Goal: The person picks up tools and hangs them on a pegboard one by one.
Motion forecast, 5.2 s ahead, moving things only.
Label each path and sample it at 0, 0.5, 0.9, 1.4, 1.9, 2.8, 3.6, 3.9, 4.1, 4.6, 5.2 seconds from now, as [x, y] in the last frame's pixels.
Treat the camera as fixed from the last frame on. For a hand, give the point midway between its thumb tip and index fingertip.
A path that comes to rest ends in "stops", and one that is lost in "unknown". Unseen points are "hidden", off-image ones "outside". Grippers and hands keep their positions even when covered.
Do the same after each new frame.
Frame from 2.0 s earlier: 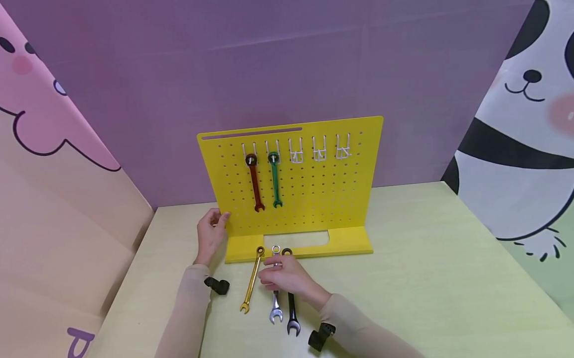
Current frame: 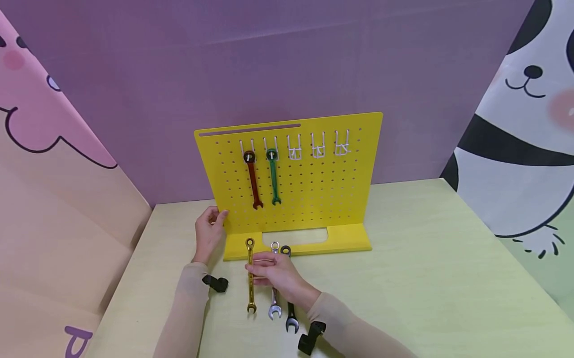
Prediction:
gold wrench: [251, 276] [258, 267] [267, 257] [275, 243] [284, 226] [294, 199] [296, 189] [296, 185] [296, 184] [297, 180] [297, 178]
right hand: [261, 259] [266, 252] [274, 243] [283, 231] [292, 214] [303, 188] [304, 177] [305, 174] [305, 173] [306, 169] [306, 167]

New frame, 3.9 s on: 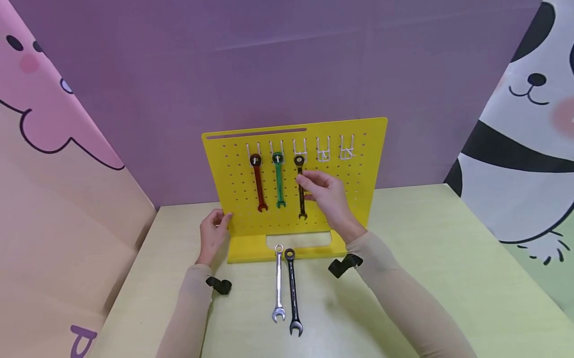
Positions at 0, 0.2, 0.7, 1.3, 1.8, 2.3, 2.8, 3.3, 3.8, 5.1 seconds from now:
right hand: [310, 177] [310, 176] [310, 172] [311, 170] [309, 180] [310, 193] [312, 207] [315, 222] [308, 241] [305, 268]

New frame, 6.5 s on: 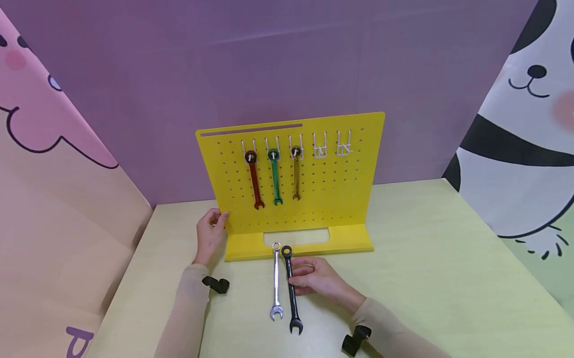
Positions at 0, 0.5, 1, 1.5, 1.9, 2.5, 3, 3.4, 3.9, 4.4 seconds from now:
black wrench: [291, 288] [292, 287] [294, 281] [297, 267] [300, 253] [307, 237] [308, 230] [313, 223] [316, 214] [318, 207]
right hand: [301, 268] [300, 265] [302, 260] [305, 250] [308, 240] [314, 224] [315, 215] [319, 205] [323, 197] [326, 188]

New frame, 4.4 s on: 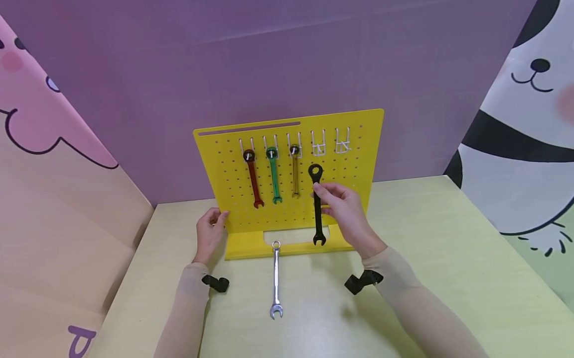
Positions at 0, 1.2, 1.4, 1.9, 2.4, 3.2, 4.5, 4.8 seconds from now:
black wrench: [317, 206] [323, 190] [323, 188] [323, 187] [322, 185] [319, 180] stops
right hand: [325, 186] [330, 171] [331, 170] [331, 167] [329, 166] [327, 164] [324, 200] [325, 204]

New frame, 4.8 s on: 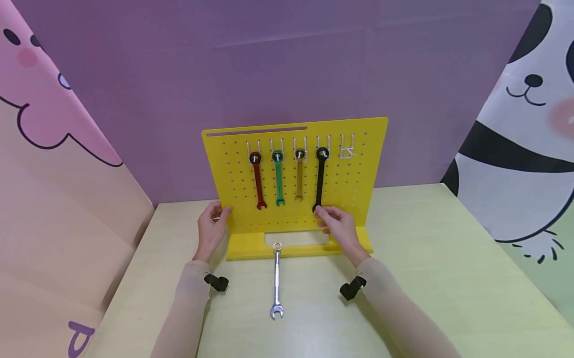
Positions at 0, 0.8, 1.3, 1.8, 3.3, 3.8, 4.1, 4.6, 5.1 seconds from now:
silver wrench: [277, 280] [277, 280] [277, 280] [277, 280] [279, 281] [282, 273] [283, 270] [288, 263] [292, 257]
right hand: [327, 208] [321, 220] [303, 247] [296, 259] [290, 263] [291, 257] [293, 254] [296, 248] [300, 244]

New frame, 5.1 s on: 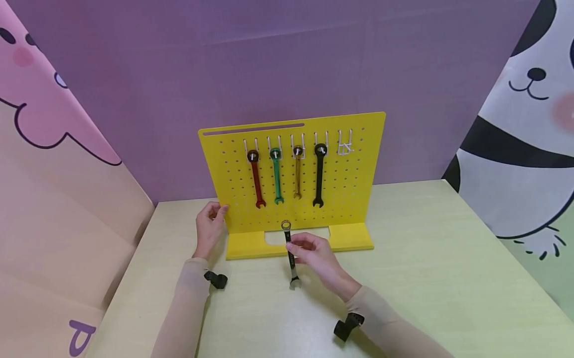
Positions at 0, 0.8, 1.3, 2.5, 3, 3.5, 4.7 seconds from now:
silver wrench: [291, 255] [301, 240] [314, 225] [350, 191] [357, 187] [353, 185] [346, 180]
right hand: [298, 241] [309, 228] [321, 211] [357, 173] [363, 169] [360, 166] [353, 161]

